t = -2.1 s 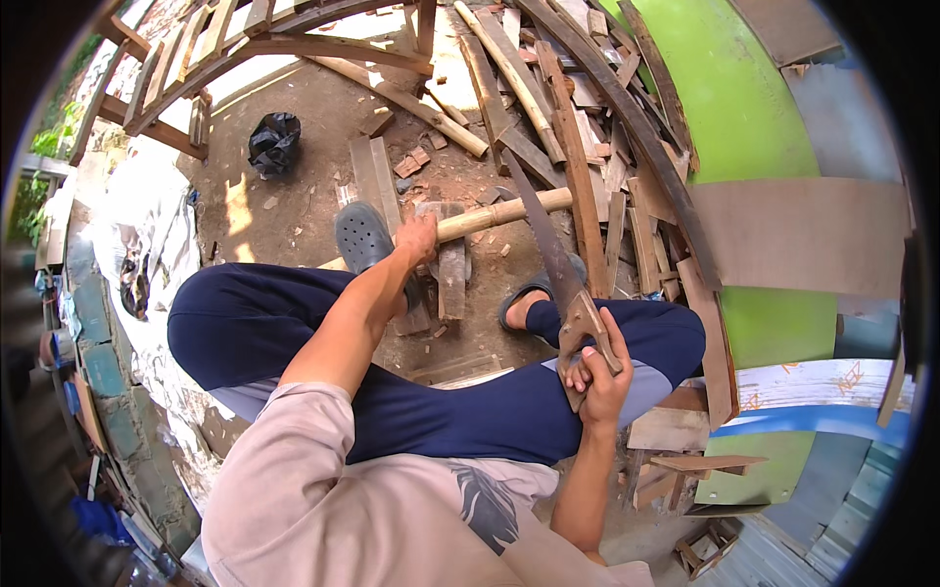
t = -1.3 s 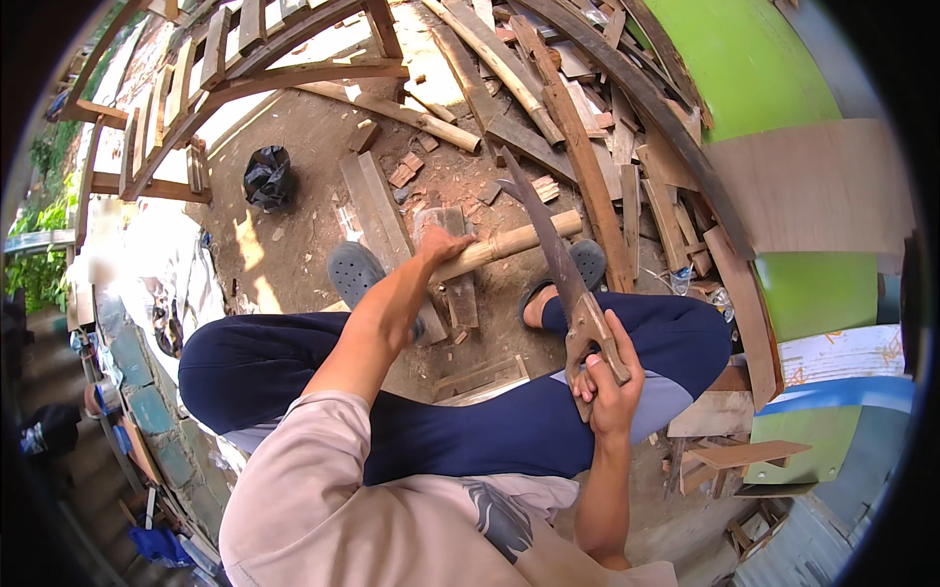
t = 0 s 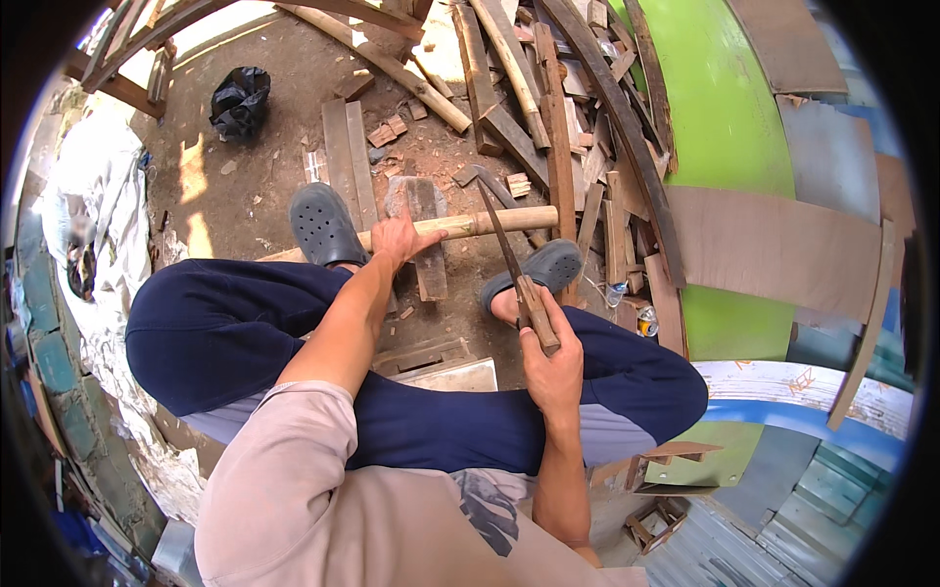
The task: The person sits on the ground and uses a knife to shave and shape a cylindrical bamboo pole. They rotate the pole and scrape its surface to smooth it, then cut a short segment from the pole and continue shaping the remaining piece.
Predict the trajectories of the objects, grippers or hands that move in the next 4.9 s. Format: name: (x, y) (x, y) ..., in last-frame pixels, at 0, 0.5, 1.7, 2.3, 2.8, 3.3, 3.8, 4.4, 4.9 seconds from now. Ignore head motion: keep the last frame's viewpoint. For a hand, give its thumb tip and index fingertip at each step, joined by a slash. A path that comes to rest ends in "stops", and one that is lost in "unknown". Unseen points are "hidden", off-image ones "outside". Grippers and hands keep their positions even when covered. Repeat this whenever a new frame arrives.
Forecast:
long bamboo pole: (423, 232) (422, 236) (421, 238) (424, 240) (386, 245) (381, 247) (379, 242) stops
hand saw with wooden handle: (514, 270) (496, 263) (484, 251) (486, 256) (498, 251) (488, 242) (483, 225) (494, 246) (482, 214)
left hand: (446, 234)/(401, 214) (447, 243)/(404, 239) (444, 231)/(404, 240) (434, 226)/(403, 209) (456, 243)/(459, 220) (452, 248)/(457, 221) (449, 245)/(456, 219) stops
right hand: (528, 330)/(544, 289) (508, 321)/(523, 278) (488, 290)/(501, 255) (488, 307)/(503, 267) (501, 323)/(523, 274) (479, 306)/(503, 259) (479, 272)/(496, 234) (483, 307)/(504, 254) (470, 283)/(486, 242)

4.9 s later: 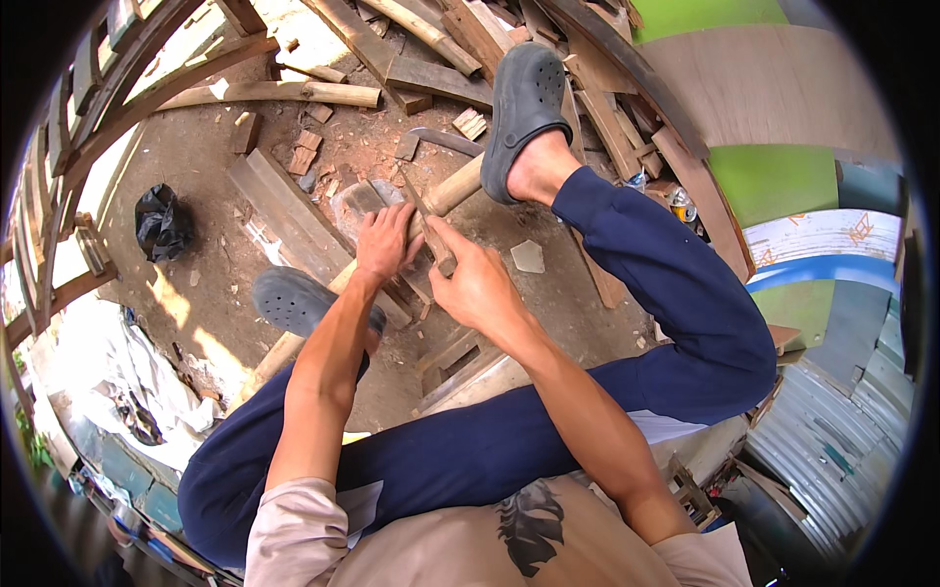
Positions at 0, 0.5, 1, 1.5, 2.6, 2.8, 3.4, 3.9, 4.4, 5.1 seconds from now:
long bamboo pole: (350, 273) (351, 273) (394, 246) (398, 240) (391, 253) (393, 244) stops
hand saw with wooden handle: (423, 217) (425, 214) (439, 261) (427, 224) (450, 268) (423, 215) (459, 278) (436, 246) (434, 223) (449, 270)
left hand: (423, 236)/(412, 204) (421, 227)/(393, 197) (393, 226)/(377, 262) stops
right hand: (447, 304)/(446, 242) (439, 256)/(434, 207) (484, 319)/(470, 265) (464, 272)/(452, 219) (473, 317)/(457, 259) (445, 265)/(441, 215) (487, 332)/(477, 273) (462, 311)/(454, 247) (453, 275)/(451, 220) (482, 329)/(468, 265)

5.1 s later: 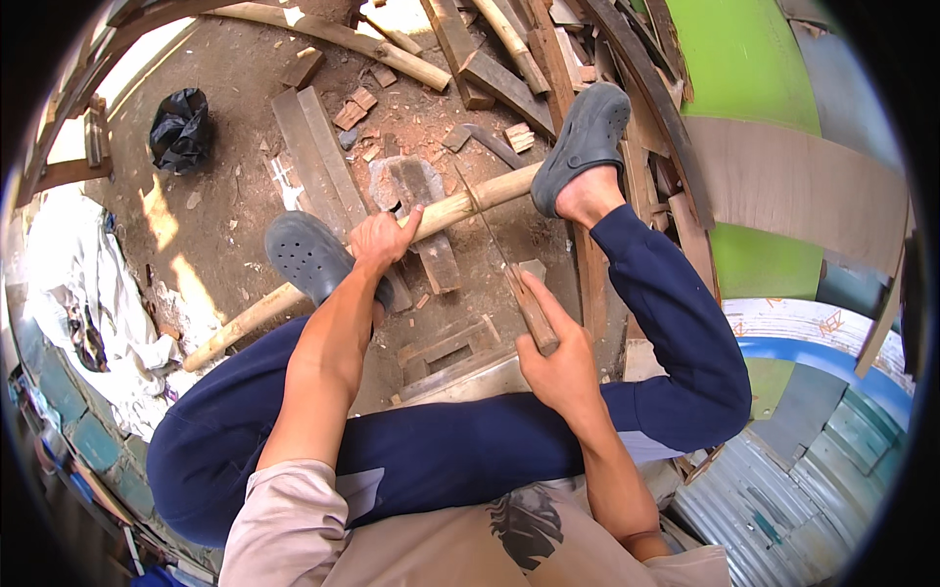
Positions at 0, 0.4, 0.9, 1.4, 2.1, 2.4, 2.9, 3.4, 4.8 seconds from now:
hand saw with wooden handle: (504, 261) (495, 247) (499, 248) (501, 262) (477, 211) (480, 218) (483, 213) (479, 203) (506, 247)
right hand: (518, 324)/(524, 261) (527, 326)/(525, 265) (531, 326)/(530, 268) (532, 346)/(529, 287) (489, 264)/(491, 211) (486, 274)/(492, 217) (493, 275)/(494, 222) (486, 256)/(489, 207) (520, 317)/(526, 255)

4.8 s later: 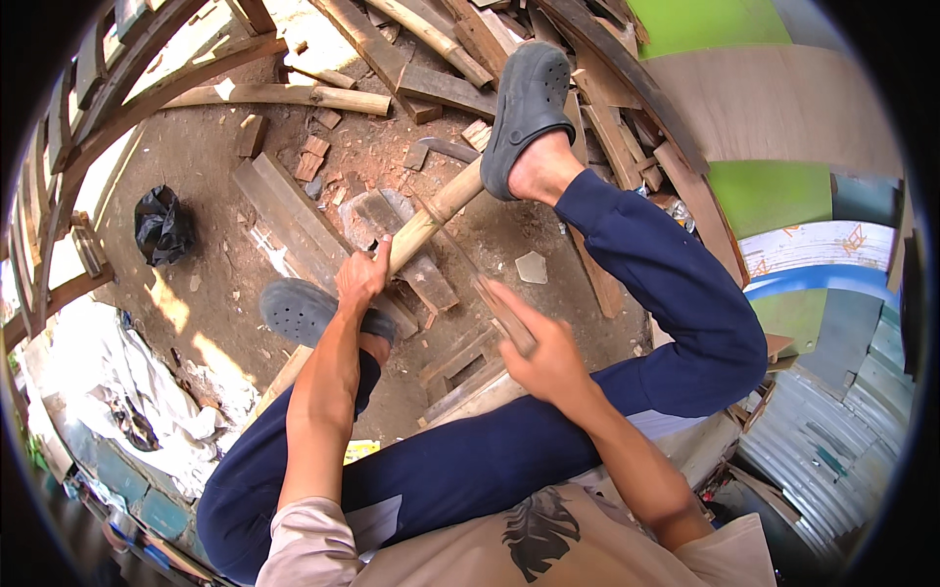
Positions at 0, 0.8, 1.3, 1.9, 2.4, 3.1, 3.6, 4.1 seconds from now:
long bamboo pole: (397, 249) (396, 250) (373, 267) (388, 235) (368, 232) (383, 239) stops
hand saw with wooden handle: (470, 267) (516, 270) (539, 306) (530, 239) (507, 252) (469, 280) (460, 280) (440, 238)
left hand: (388, 237)/(370, 264) (384, 234)/(369, 244) (451, 238)/(432, 203) (382, 263)/(371, 244) (365, 259)/(357, 239) (407, 229)/(371, 250) (406, 233)/(373, 259) (400, 233)/(368, 262)
right hand: (503, 332)/(490, 270) (564, 354)/(559, 297) (580, 387)/(584, 339) (559, 316)/(564, 270) (549, 323)/(548, 276) (513, 336)/(503, 285) (491, 343)/(482, 279) (461, 294)/(453, 236)

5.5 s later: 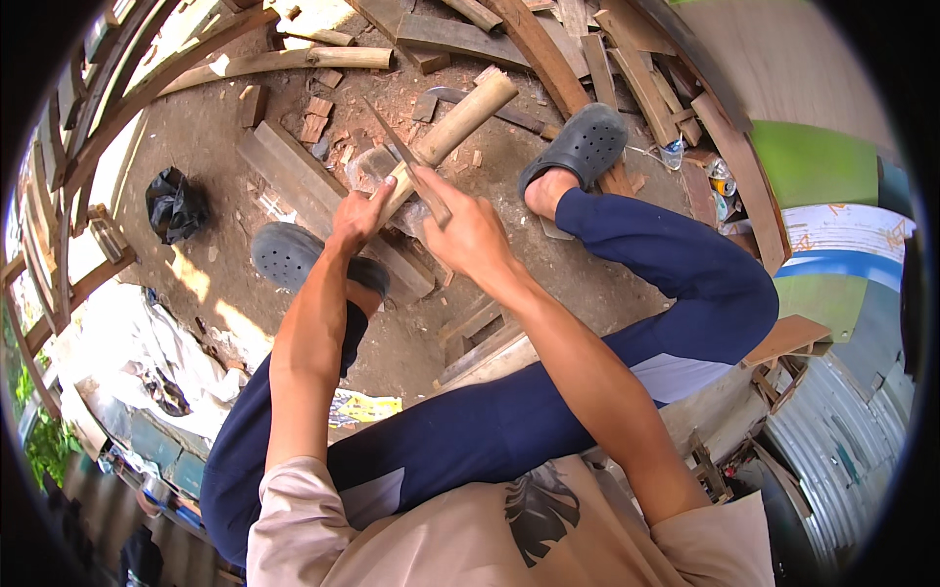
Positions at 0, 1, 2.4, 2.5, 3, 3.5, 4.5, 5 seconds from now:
hand saw with wooden handle: (410, 166) (435, 198) (461, 234) (451, 223) (444, 210) (440, 207) (401, 159) (418, 171)
right hand: (437, 225)/(427, 171) (466, 270)/(453, 205) (512, 317)/(490, 256) (500, 297)/(480, 235) (492, 278)/(473, 220) (479, 291)/(462, 222) (442, 220)/(424, 165) (451, 220)/(434, 168)

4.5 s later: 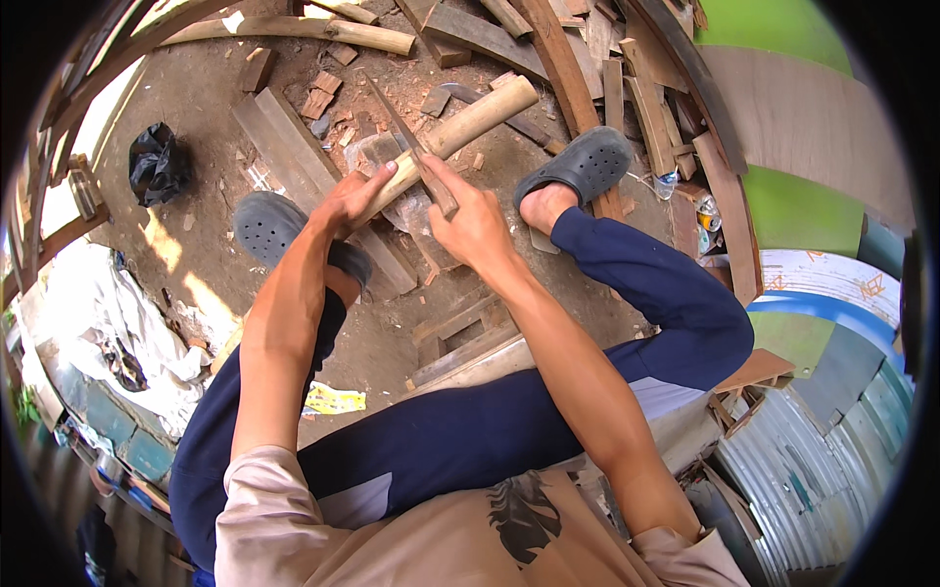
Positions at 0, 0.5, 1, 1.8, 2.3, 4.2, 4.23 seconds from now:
hand saw with wooden handle: (413, 150) (429, 166) (519, 260) (483, 263) (450, 220) (457, 233) (471, 259)
left hand: (393, 165)/(374, 201) (400, 168)/(376, 205) (420, 179)/(380, 202) (423, 192)/(383, 205) (424, 197)/(382, 212) (416, 207)/(371, 211) (416, 207)/(371, 212)
right hand: (444, 219)/(435, 160) (455, 220)/(447, 165) (559, 359)/(563, 303) (529, 356)/(519, 299) (486, 291)/(467, 224) (481, 306)/(473, 240) (489, 325)/(483, 258)

